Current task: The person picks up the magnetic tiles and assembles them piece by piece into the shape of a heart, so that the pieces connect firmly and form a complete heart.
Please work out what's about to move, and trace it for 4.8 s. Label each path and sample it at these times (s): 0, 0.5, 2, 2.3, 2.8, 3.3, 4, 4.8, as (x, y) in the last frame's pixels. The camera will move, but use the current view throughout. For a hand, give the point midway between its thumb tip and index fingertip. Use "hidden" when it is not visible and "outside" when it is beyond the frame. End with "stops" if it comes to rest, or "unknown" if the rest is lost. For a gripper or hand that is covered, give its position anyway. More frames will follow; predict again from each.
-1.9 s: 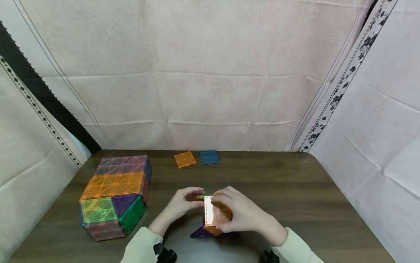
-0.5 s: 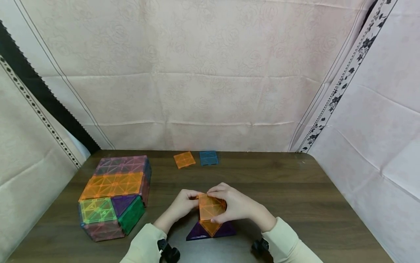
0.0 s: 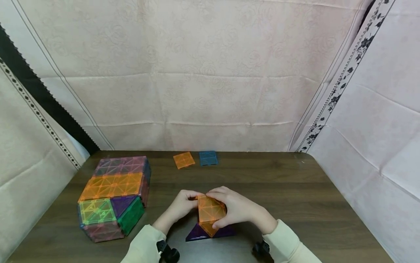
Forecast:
blue square magnetic tile: (208, 158) (208, 158) (208, 158) (208, 158) (206, 163) (206, 164) (212, 166) (232, 196)
right hand: (207, 210) (205, 210) (209, 166) (208, 167) (210, 169) (206, 164) (214, 166) (230, 196)

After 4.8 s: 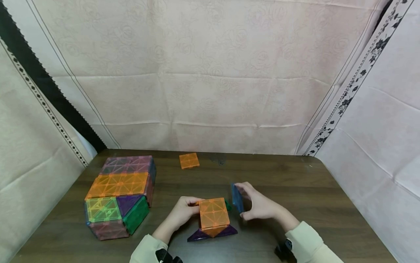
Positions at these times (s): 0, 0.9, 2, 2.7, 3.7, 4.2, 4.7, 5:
blue square magnetic tile: (238, 199) (232, 215) (238, 216) stops
orange square magnetic tile: (189, 161) (189, 161) (189, 160) (191, 168) (193, 171) (193, 181) (194, 182) (192, 192)
left hand: (206, 204) (206, 205) (188, 164) (189, 170) (193, 170) (194, 181) (195, 181) (194, 191)
right hand: (235, 199) (227, 215) (233, 216) stops

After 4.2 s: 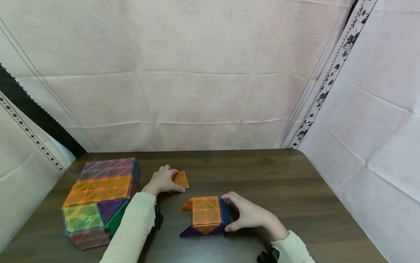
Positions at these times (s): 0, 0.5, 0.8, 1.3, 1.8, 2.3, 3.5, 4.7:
blue square magnetic tile: (226, 212) (226, 212) (225, 212) (226, 212) (225, 212) (225, 212) (220, 204) (219, 205)
orange square magnetic tile: (180, 180) (180, 182) (177, 192) (182, 213) (184, 215) (183, 215) (180, 207) (179, 208)
small trapezoid magnetic tile assembly: (206, 217) (206, 217) (206, 218) (206, 217) (205, 216) (205, 216) (201, 207) (198, 205)
left hand: (181, 180) (181, 181) (180, 191) (186, 212) (188, 214) (188, 213) (186, 206) (186, 198)
right hand: (221, 212) (221, 213) (220, 213) (220, 213) (220, 212) (220, 211) (215, 203) (212, 195)

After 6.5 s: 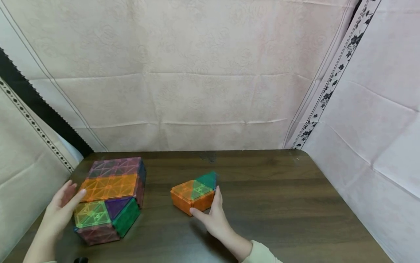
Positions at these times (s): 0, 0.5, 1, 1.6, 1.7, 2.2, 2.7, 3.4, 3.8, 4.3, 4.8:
orange square magnetic tile: (203, 202) (192, 194) (182, 187) hidden hidden hidden hidden hidden hidden hidden hidden
orange square magnetic tile: (181, 204) (173, 204) (165, 204) (153, 200) (151, 199) (150, 198) (152, 197) hidden hidden hidden hidden
small trapezoid magnetic tile assembly: (195, 194) (182, 190) (169, 186) (157, 184) (154, 184) (150, 182) (153, 181) (176, 168) stops
large multicolored magnetic tile assembly: (110, 198) (110, 198) (110, 198) (109, 197) (109, 197) (109, 198) (113, 197) (151, 201) (160, 202) stops
left hand: (76, 184) (80, 189) (81, 189) (81, 190) (81, 190) (81, 190) (85, 191) (128, 211) (140, 218) (111, 182) (126, 182)

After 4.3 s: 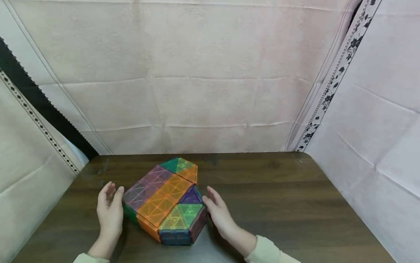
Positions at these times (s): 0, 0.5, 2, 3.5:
small trapezoid magnetic tile assembly: (182, 169) (182, 168) (177, 174) (174, 174)
large multicolored magnetic tile assembly: (165, 203) (165, 203) (200, 201) (202, 196)
left hand: (115, 184) (130, 183) (180, 220) (164, 182)
right hand: (204, 191) (200, 212) (223, 171) (230, 180)

